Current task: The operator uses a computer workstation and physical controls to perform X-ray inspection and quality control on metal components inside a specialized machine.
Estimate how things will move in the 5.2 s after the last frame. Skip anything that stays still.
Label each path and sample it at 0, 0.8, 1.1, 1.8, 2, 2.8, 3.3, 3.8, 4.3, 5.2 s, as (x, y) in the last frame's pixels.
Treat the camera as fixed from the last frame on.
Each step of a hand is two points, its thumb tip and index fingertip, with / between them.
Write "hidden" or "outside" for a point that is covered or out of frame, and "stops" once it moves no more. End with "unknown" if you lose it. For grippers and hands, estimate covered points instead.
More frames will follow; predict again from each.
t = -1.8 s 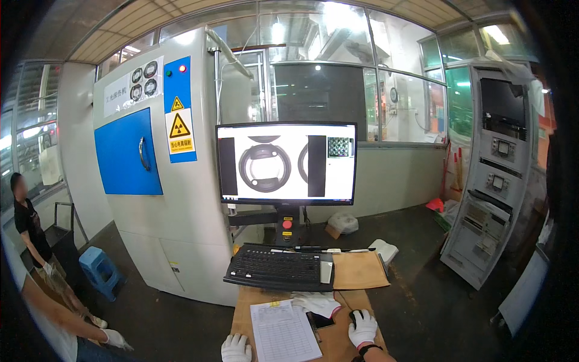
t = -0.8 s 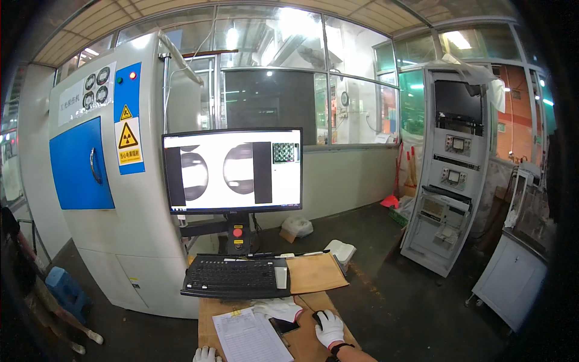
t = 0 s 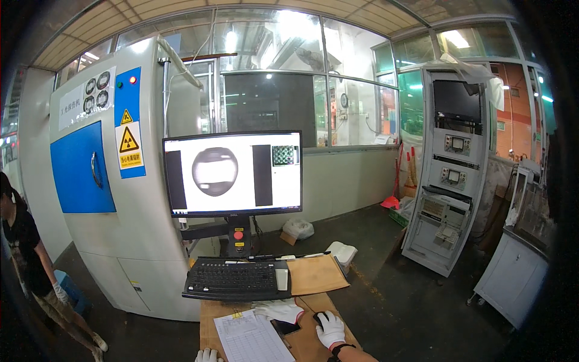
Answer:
left hand: (220, 360)/(214, 351) (221, 360)/(215, 351) (222, 360)/(215, 351) (222, 359)/(216, 350) (221, 361)/(215, 351) (220, 360)/(214, 351) (220, 360)/(214, 351) (220, 359)/(213, 350) outside (222, 358)/(211, 348)
right hand: (317, 328)/(320, 315) (318, 328)/(321, 315) (319, 328)/(321, 316) (319, 328)/(320, 316) (318, 327)/(319, 316) (319, 328)/(319, 318) (318, 328)/(318, 318) (315, 327)/(319, 314) outside/(320, 353) (318, 350)/(319, 337)

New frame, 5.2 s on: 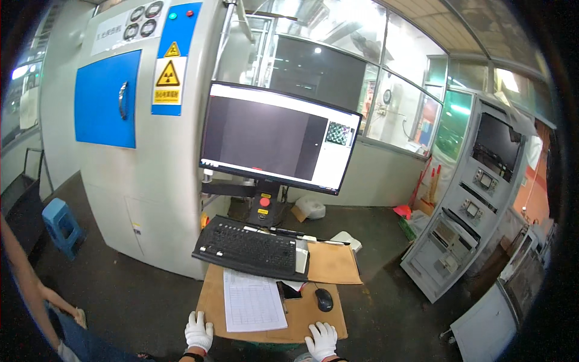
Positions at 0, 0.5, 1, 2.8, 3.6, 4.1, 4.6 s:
blue X-ray machine door: (106, 100) (106, 100) (106, 100) (98, 93) (72, 113) (36, 126) (35, 131)
left hand: (210, 326)/(201, 314) (213, 317)/(205, 305) outside (118, 103)/(122, 101) (49, 134)/(53, 125) (40, 165)/(37, 157) (43, 193)/(41, 188)
right hand: (307, 338)/(311, 325) (305, 330)/(309, 315) (309, 324)/(312, 313) (126, 125)/(129, 117) (102, 159)/(105, 155) (100, 133)/(103, 132) (153, 138)/(156, 140)

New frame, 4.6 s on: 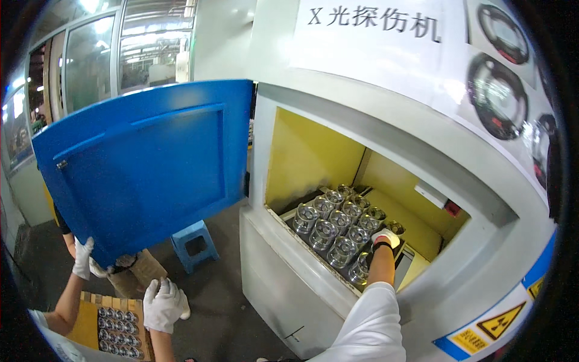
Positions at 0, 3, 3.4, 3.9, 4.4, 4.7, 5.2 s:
left hand: (161, 288)/(157, 281) outside outside outside unknown
right hand: (377, 234)/(379, 238) outside unknown

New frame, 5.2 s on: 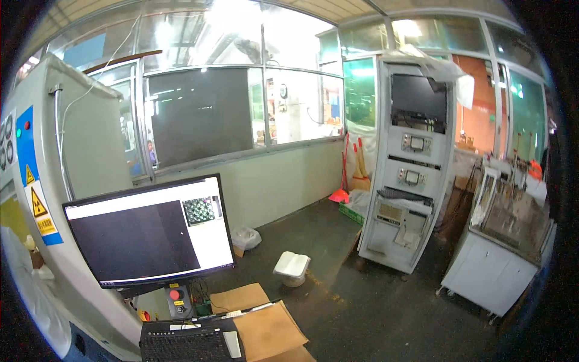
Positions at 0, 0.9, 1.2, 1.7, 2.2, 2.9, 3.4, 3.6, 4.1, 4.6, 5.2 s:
right hand: outside outside outside outside outside outside outside outside (295, 350)/(301, 338) (297, 353)/(303, 340) (300, 356)/(306, 344)

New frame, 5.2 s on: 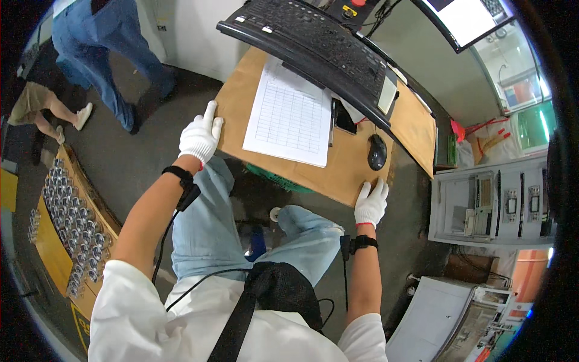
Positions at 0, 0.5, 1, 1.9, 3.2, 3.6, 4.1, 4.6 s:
black wired computer mouse: (377, 152) (377, 152) (377, 152) (377, 152) (369, 167) (368, 166) (366, 164) (367, 155)
left hand: (220, 119)/(212, 102) (206, 129)/(200, 110) (209, 131)/(204, 112) (212, 141)/(204, 120) (243, 161)/(235, 131) (240, 156)/(234, 128) (246, 141)/(240, 115) (252, 138)/(244, 119)
right hand: (367, 184)/(382, 179) (359, 188)/(376, 182) (358, 197)/(376, 190) (363, 205)/(378, 199) (348, 177)/(374, 166) (351, 169)/(368, 161) (352, 161)/(365, 152) (352, 161)/(372, 150)

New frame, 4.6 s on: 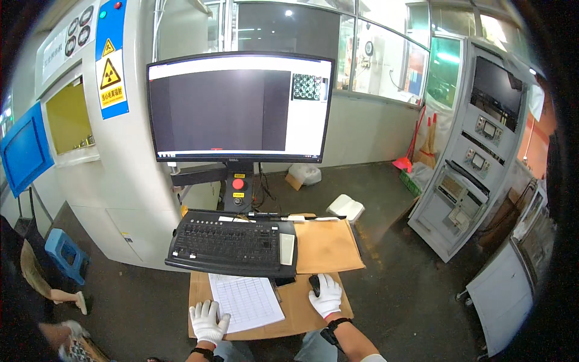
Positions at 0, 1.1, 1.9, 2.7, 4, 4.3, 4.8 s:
black wired computer mouse: (316, 284) (317, 284) (316, 285) (319, 286) (320, 293) (332, 283) (357, 262)
left hand: (228, 318)/(215, 308) (231, 326)/(219, 308) (220, 314)/(211, 305) (222, 317)/(213, 309) (218, 322)/(209, 310) (212, 333)/(205, 322) (208, 330)/(200, 321)
right hand: (312, 293)/(321, 275) (311, 290)/(323, 274) (310, 292)/(320, 275) (313, 293)/(324, 276) (313, 303)/(324, 287) (315, 302)/(324, 289) (332, 285)/(343, 272)

